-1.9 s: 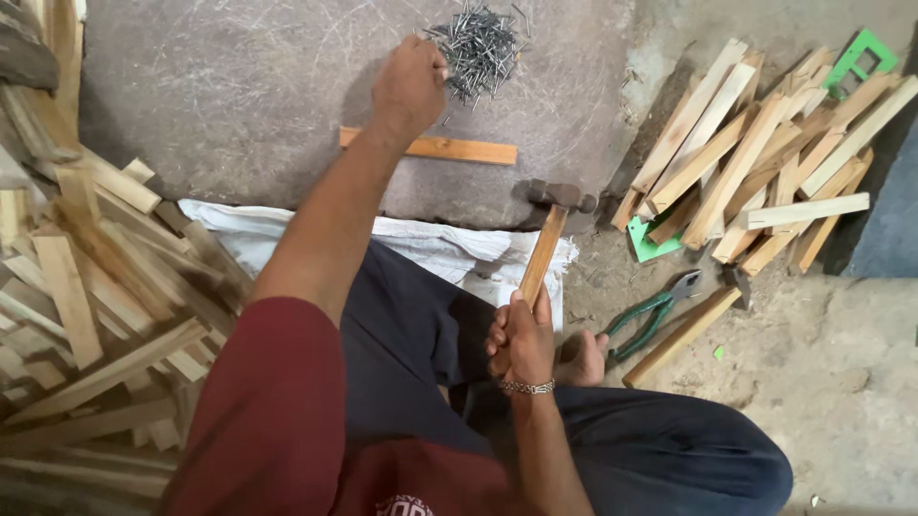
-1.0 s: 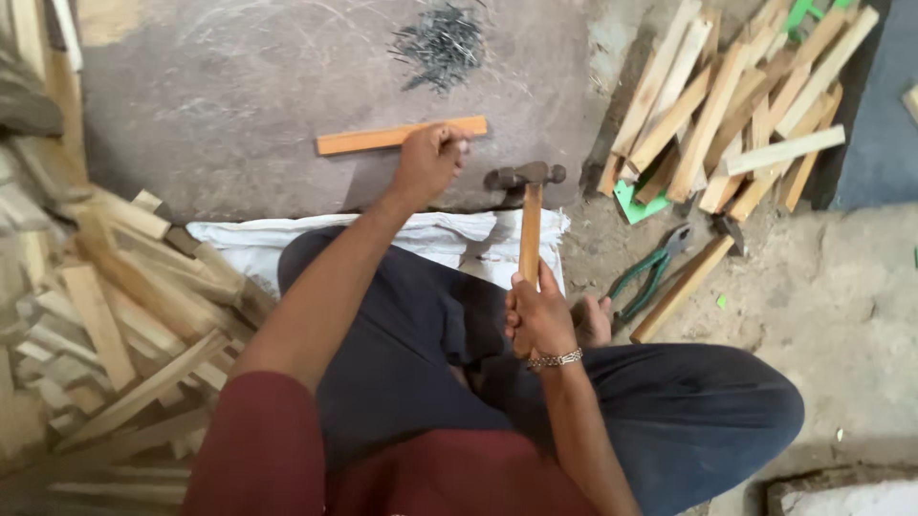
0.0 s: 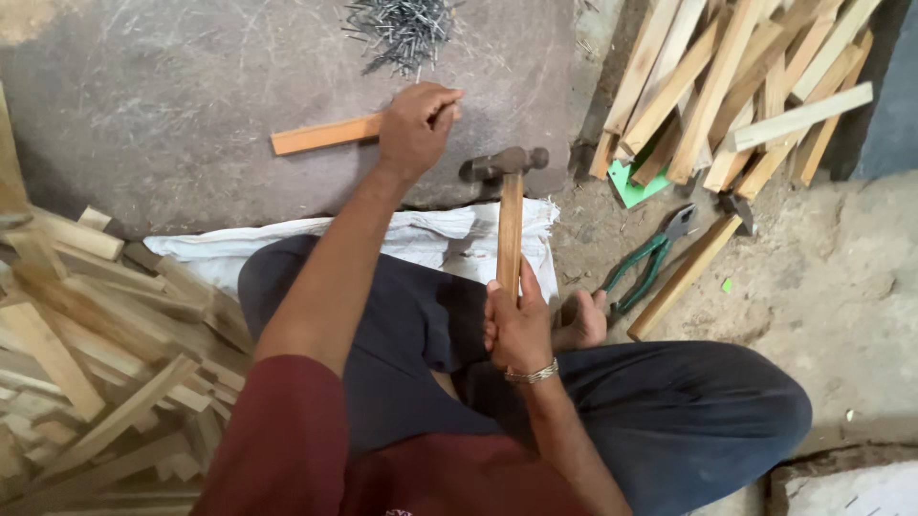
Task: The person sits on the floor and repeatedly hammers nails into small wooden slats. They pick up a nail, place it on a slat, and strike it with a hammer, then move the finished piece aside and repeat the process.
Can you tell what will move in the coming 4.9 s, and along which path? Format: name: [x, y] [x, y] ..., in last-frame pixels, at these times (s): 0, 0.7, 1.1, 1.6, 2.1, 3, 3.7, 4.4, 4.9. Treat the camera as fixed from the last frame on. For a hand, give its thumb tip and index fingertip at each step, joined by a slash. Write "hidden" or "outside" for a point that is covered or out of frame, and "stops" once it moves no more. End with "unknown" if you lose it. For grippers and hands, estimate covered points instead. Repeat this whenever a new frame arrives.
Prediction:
ball-peen hammer with wooden handle: [509, 231] [493, 137] [478, 147] [481, 133] [529, 227] [543, 217] [533, 204] [535, 232] [539, 234]
orange wooden slat: [364, 129] [348, 129] [349, 130] [352, 129] [370, 138] [398, 130] [392, 137] stops
small steel nail: hidden hidden hidden hidden hidden hidden [374, 42] [458, 137] [462, 115]
left hand: [453, 109]/[455, 96] [447, 110]/[412, 39] [427, 107]/[398, 39] [424, 105]/[406, 46] [460, 121]/[457, 97] [409, 146]/[399, 119] [379, 43]/[376, 47] [460, 146]/[470, 134] [469, 116]/[473, 105]
right hand: [492, 285]/[514, 250] [493, 221]/[529, 172] [479, 214]/[514, 170] [478, 207]/[511, 163] [506, 278]/[532, 245] [515, 263]/[523, 245] [508, 253]/[539, 220] [513, 285]/[532, 248] [520, 285]/[541, 249]

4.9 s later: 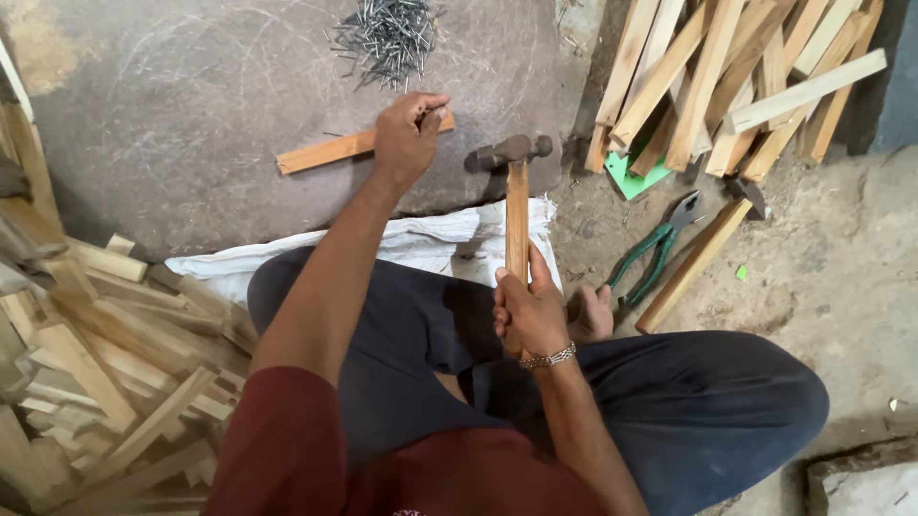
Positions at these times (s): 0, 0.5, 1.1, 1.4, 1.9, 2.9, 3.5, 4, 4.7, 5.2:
ball-peen hammer with wooden handle: [516, 222] [509, 216] [475, 142] [487, 154] [503, 218] [498, 207] [494, 223] [488, 219] [494, 216] [495, 203]
orange wooden slat: [366, 142] [366, 142] [347, 135] [348, 140] [357, 132] [655, 90] stops
golden-orange wooden slat: hidden hidden hidden hidden hidden hidden hidden [62, 312] [316, 150] [335, 151]
left hand: [440, 112]/[443, 101] [441, 119]/[447, 104] [437, 116]/[407, 55] [422, 121]/[395, 58] [412, 123]/[406, 89] [228, 159]/[229, 136] [24, 179]/outside [88, 342]/[67, 357] [268, 172]/[255, 159] [305, 106]/[302, 104]
right hand: [499, 273]/[522, 237] [495, 267]/[525, 229] [477, 214]/[507, 161] [472, 225]/[506, 177] [487, 267]/[517, 231] [485, 249]/[491, 239] [478, 258]/[483, 245] [473, 258]/[478, 245] [481, 254]/[486, 242] [483, 248]/[488, 232]

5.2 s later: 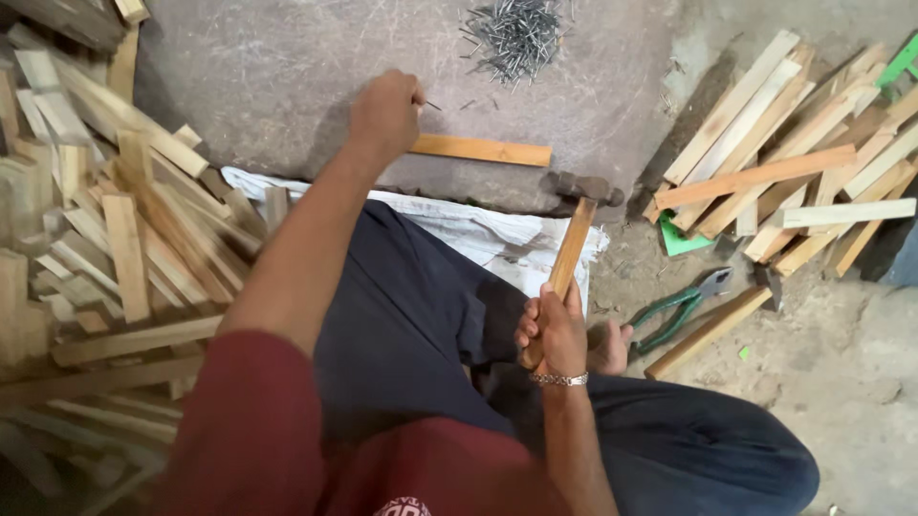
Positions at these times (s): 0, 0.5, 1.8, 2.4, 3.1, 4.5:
ball-peen hammer with wooden handle: [569, 251] [568, 259] [572, 267] [577, 233] [564, 227] [588, 286]
golden-orange wooden slat: [466, 148] [466, 148] [466, 148] [454, 182] [448, 182] [473, 188]
small steel nail: [432, 105] hidden [525, 180] [524, 181] hidden hidden
left hand: [420, 107]/[419, 104] [435, 110]/[435, 101] [525, 180]/[537, 172] [528, 186]/[529, 136] [522, 188]/[515, 129] [416, 145]/[392, 135]
right hand: [546, 287]/[552, 274] [540, 296]/[553, 274] [544, 307]/[570, 276] [549, 302]/[592, 268] [546, 293]/[587, 257] [555, 329]/[589, 298]

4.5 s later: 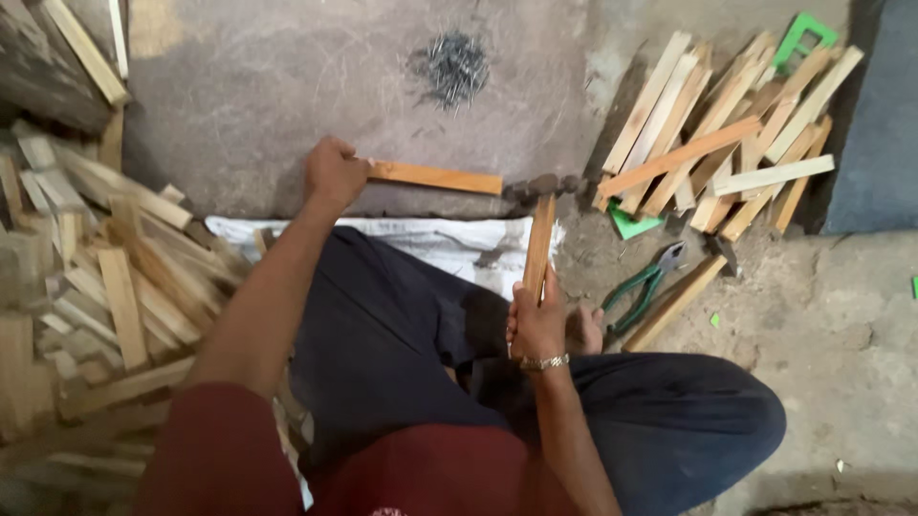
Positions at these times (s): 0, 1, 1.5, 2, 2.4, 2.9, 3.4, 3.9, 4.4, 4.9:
ball-peen hammer with wooden handle: [538, 247] [531, 262] [506, 200] [519, 216] [515, 216] [499, 191] [503, 207] [512, 282] [443, 336] [533, 277]
golden-orange wooden slat: [420, 175] [401, 161] [401, 161] [401, 161] [401, 161] [394, 165] [403, 176] [387, 189] hidden hidden
small steel nail: hidden hidden [441, 153] [457, 146] [460, 154] hidden hidden hidden hidden hidden
left hand: [371, 155]/[349, 149] [409, 163]/[400, 158] [451, 150]/[449, 145] [464, 146]/[464, 140] [468, 152]/[470, 143] [469, 167]/[454, 119] [457, 170]/[448, 127] [390, 192]/[394, 182] [525, 241]/[518, 203] [210, 262]/[205, 256]
right hand: [516, 288]/[542, 259] [512, 307]/[538, 281] [497, 247]/[529, 208] [503, 263]/[528, 232] [507, 262]/[533, 229] [499, 246]/[527, 204] [500, 259]/[527, 221] [492, 322]/[505, 304] [425, 322]/[436, 311] [525, 306]/[522, 316]

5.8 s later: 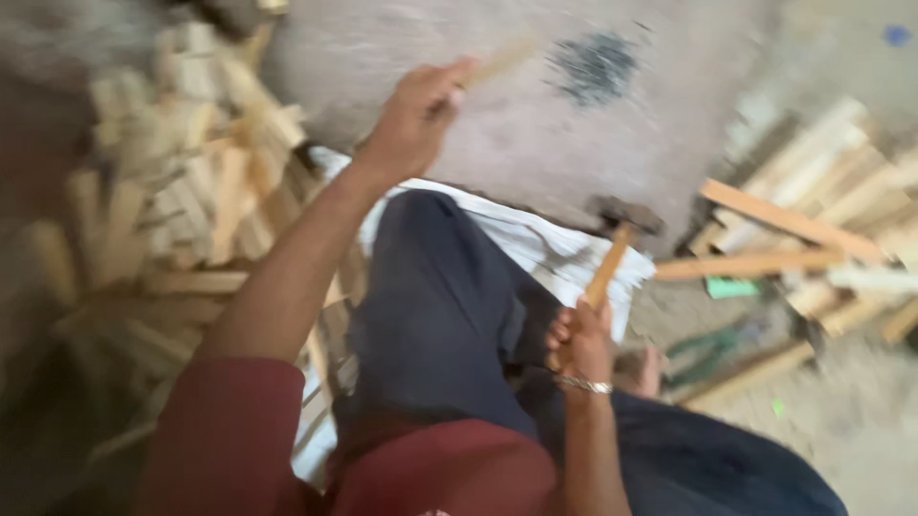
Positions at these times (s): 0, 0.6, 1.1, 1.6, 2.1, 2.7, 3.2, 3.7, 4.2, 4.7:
ball-peen hammer with wooden handle: [604, 272] [603, 262] [602, 261] [598, 263] [618, 236] [609, 284] [607, 287] [623, 243] [653, 208] [632, 253]
yellow-tan wooden slat: [483, 72] [532, 155] [532, 155] [532, 155] [532, 155] [532, 155] [532, 155] [520, 162] [523, 157] [528, 153]
small steel nail: hidden hidden hidden hidden [544, 156] [575, 170] [578, 174] [577, 176] [578, 175] hidden
left hand: [452, 106]/[467, 73] [534, 134]/[538, 122] [589, 84]/[591, 60] [580, 65]/[585, 59] [553, 154]/[557, 151] [582, 170]/[588, 161] [583, 176]/[591, 170] [580, 178]/[589, 146] [576, 178]/[585, 121] [573, 174]/[589, 138]
right hand: [582, 296]/[586, 295] [577, 291]/[585, 281] [575, 294]/[585, 279] [572, 293]/[579, 282] [581, 277]/[632, 255] [589, 314]/[598, 293] [605, 305]/[611, 282] [596, 285]/[641, 254] [616, 259]/[662, 225] [604, 285]/[647, 249]

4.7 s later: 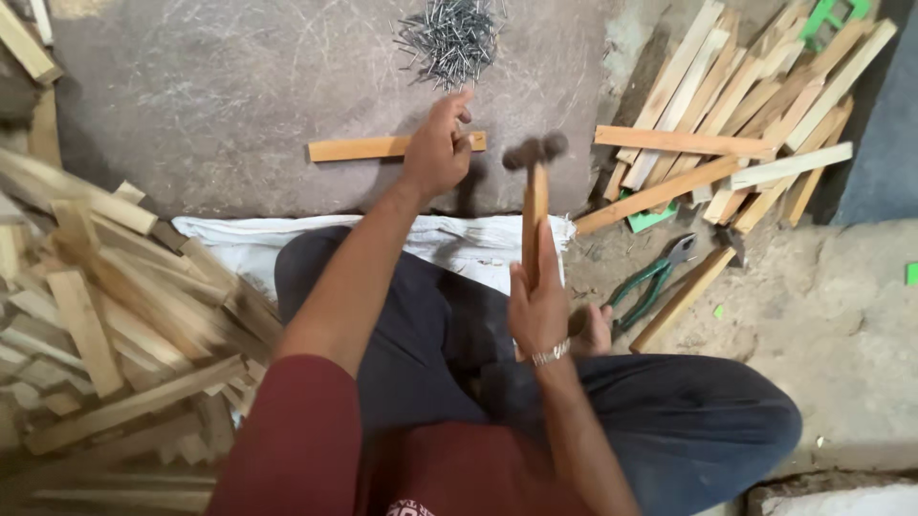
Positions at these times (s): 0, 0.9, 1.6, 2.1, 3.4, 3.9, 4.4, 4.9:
ball-peen hammer with wooden handle: [535, 222] [532, 259] [537, 253] [539, 250] [535, 252] [530, 213] [545, 170] [516, 192]
yellow-tan wooden slat: [396, 146] [408, 142] [428, 137] [428, 137] [428, 137] [402, 156] stops
left hand: [463, 144]/[468, 103] [335, 107]/[322, 100] [426, 106]/[419, 95] [428, 57]/[429, 56] [467, 141]/[479, 130] [469, 148]/[466, 105] [464, 151]/[448, 87] [449, 149]/[448, 91]
right hand: [517, 260]/[548, 215] [512, 287]/[551, 247] [520, 278]/[555, 243] [518, 281]/[554, 243] [523, 286]/[548, 243] [516, 263]/[545, 217] [523, 240]/[556, 197] [501, 240]/[525, 197]

